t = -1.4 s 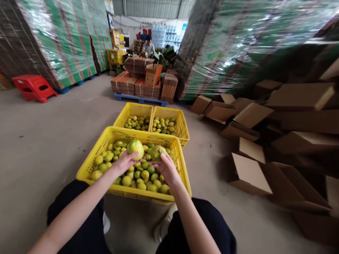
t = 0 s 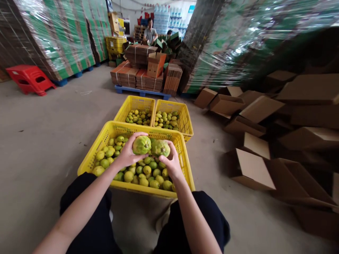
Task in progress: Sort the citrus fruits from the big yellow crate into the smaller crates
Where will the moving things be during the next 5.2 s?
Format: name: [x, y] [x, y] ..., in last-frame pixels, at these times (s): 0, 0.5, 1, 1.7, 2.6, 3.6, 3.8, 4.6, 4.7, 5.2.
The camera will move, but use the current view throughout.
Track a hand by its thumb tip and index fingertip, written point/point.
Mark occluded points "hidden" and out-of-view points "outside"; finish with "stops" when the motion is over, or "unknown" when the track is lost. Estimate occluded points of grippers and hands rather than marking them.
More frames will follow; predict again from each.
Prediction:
bumpy green citrus fruit: [160, 148] [158, 153] [158, 155] [160, 152] [158, 153] [153, 152] [155, 154] [156, 152] [154, 152] [151, 154]
large yellow-green citrus fruit: [141, 145] [142, 149] [143, 148] [143, 144] [139, 147] [133, 140] [136, 143] [138, 143] [139, 142] [149, 150]
left hand: [150, 155]/[147, 136] [142, 140]/[147, 145] [141, 136]/[147, 136] [150, 148]/[145, 137] [134, 136]/[142, 139] [127, 129]/[138, 132] [131, 134]/[140, 134] [133, 134]/[145, 136] [133, 133]/[144, 135] [142, 139]/[148, 138]
right hand: [158, 155]/[163, 143] [163, 141]/[152, 157] [162, 142]/[157, 147] [161, 142]/[159, 147] [162, 144]/[158, 145] [158, 146]/[153, 146] [156, 148]/[153, 149] [161, 143]/[154, 143] [161, 143]/[155, 141] [154, 146]/[145, 147]

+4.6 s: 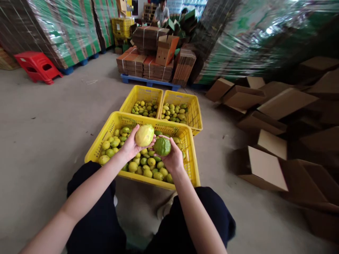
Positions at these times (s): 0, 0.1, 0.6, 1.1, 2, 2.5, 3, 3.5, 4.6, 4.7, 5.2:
bumpy green citrus fruit: [162, 146] [161, 145] [157, 147] [153, 148] [156, 138] [155, 138] [151, 147] [147, 138] [140, 142] [139, 140] [136, 136]
large yellow-green citrus fruit: [144, 135] [144, 135] [155, 143] [169, 144] [172, 140] [173, 140] [171, 143] [168, 148] [172, 146] stops
left hand: [139, 126]/[151, 129] [138, 125]/[150, 128] [148, 132]/[154, 131] [155, 161]/[159, 140] [151, 143]/[156, 131] [150, 143]/[157, 131] [157, 151]/[158, 137] [144, 128]/[153, 138] [137, 134]/[142, 132] [134, 134]/[139, 132] [130, 125]/[137, 127]
right hand: [168, 137]/[161, 136] [168, 137]/[162, 134] [160, 140]/[150, 140] [179, 142]/[161, 139] [161, 144]/[173, 131] [163, 146]/[177, 135] [169, 143]/[168, 138] [175, 138]/[161, 146] [184, 137]/[171, 136] [182, 138]/[172, 137] [182, 137]/[173, 132]

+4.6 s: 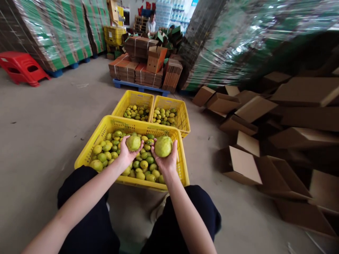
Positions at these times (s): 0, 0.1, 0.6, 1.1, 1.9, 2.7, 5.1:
bumpy green citrus fruit: [133, 143] [132, 142] [129, 138] [137, 143] [140, 137] [142, 138] hidden
large yellow-green citrus fruit: [163, 146] [164, 145] [164, 146] [154, 143] [158, 140] [157, 141] hidden
left hand: [130, 136]/[136, 134] [128, 136]/[133, 134] [124, 127]/[130, 129] [133, 131]/[138, 133] [136, 132]/[140, 124] [138, 133]/[141, 129] [118, 165]/[118, 169]
right hand: [174, 138]/[162, 137] [172, 138]/[163, 138] [172, 138]/[164, 133] [159, 135]/[155, 131] [164, 133]/[162, 129] [164, 136]/[163, 131] unknown

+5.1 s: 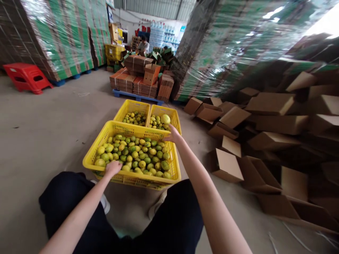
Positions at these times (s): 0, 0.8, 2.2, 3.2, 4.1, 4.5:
big yellow crate: [135, 152] [133, 156] [135, 154] [146, 164] stops
small yellow lemon: hidden hidden hidden hidden [138, 150] [129, 140]
left hand: [120, 164]/[119, 168] [121, 167]/[120, 170] [96, 149]/[88, 154] [104, 160]/[99, 158] [141, 150]/[139, 152] [132, 140]/[130, 140]

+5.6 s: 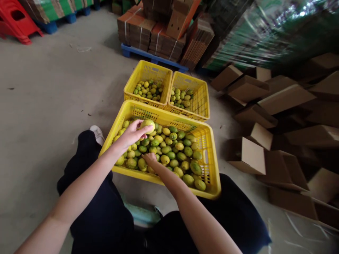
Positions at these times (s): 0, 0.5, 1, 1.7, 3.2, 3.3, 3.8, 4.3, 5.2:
small yellow lemon: [148, 126] [146, 129] [141, 127] [174, 132] [173, 147] [174, 147] [168, 142] [170, 139] [167, 142]
large smooth pale green citrus fruit: hidden hidden [171, 155] [194, 149] [192, 150] [192, 151] [186, 146] [186, 143] [186, 149]
left hand: [154, 126]/[148, 127] [152, 127]/[147, 127] [144, 125]/[143, 126] [177, 141]/[176, 122] [172, 159]/[174, 138] [172, 159]/[175, 138] [173, 147]/[170, 133] [166, 137]/[166, 131] [165, 140]/[166, 140]
right hand: [138, 156]/[139, 153] [147, 163]/[147, 160] [177, 162]/[164, 146] [192, 161]/[189, 140] [189, 161]/[196, 141] [188, 163]/[198, 146] [194, 153]/[192, 145] [197, 147]/[191, 138] [194, 151]/[187, 146]

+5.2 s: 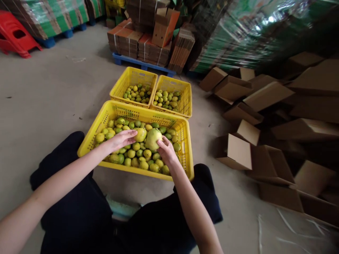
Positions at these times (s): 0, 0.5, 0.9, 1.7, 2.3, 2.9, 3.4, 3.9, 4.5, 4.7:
small yellow lemon: [140, 135] [139, 133] [139, 140] [143, 138] [140, 146] [132, 147] [125, 140] [132, 141] [135, 141] [135, 141]
large smooth pale green citrus fruit: [154, 139] [152, 138] [153, 142] [157, 142] [155, 146] [160, 147] [163, 148] [161, 146] [159, 141] [163, 140]
left hand: [138, 133]/[139, 133] [140, 133]/[140, 131] [143, 137]/[144, 139] [142, 139]/[140, 133] [138, 138]/[142, 140] [136, 133]/[137, 139] [128, 132]/[128, 132] [132, 134]/[139, 136] [134, 134]/[140, 138] [135, 135]/[139, 138]
right hand: [158, 140]/[156, 137] [158, 140]/[157, 135] [156, 142]/[150, 141] [151, 148]/[162, 137] [160, 140]/[154, 141] [164, 138]/[159, 138] [168, 138]/[164, 140] [164, 138]/[157, 138] [164, 137]/[156, 136] [166, 135]/[158, 135]

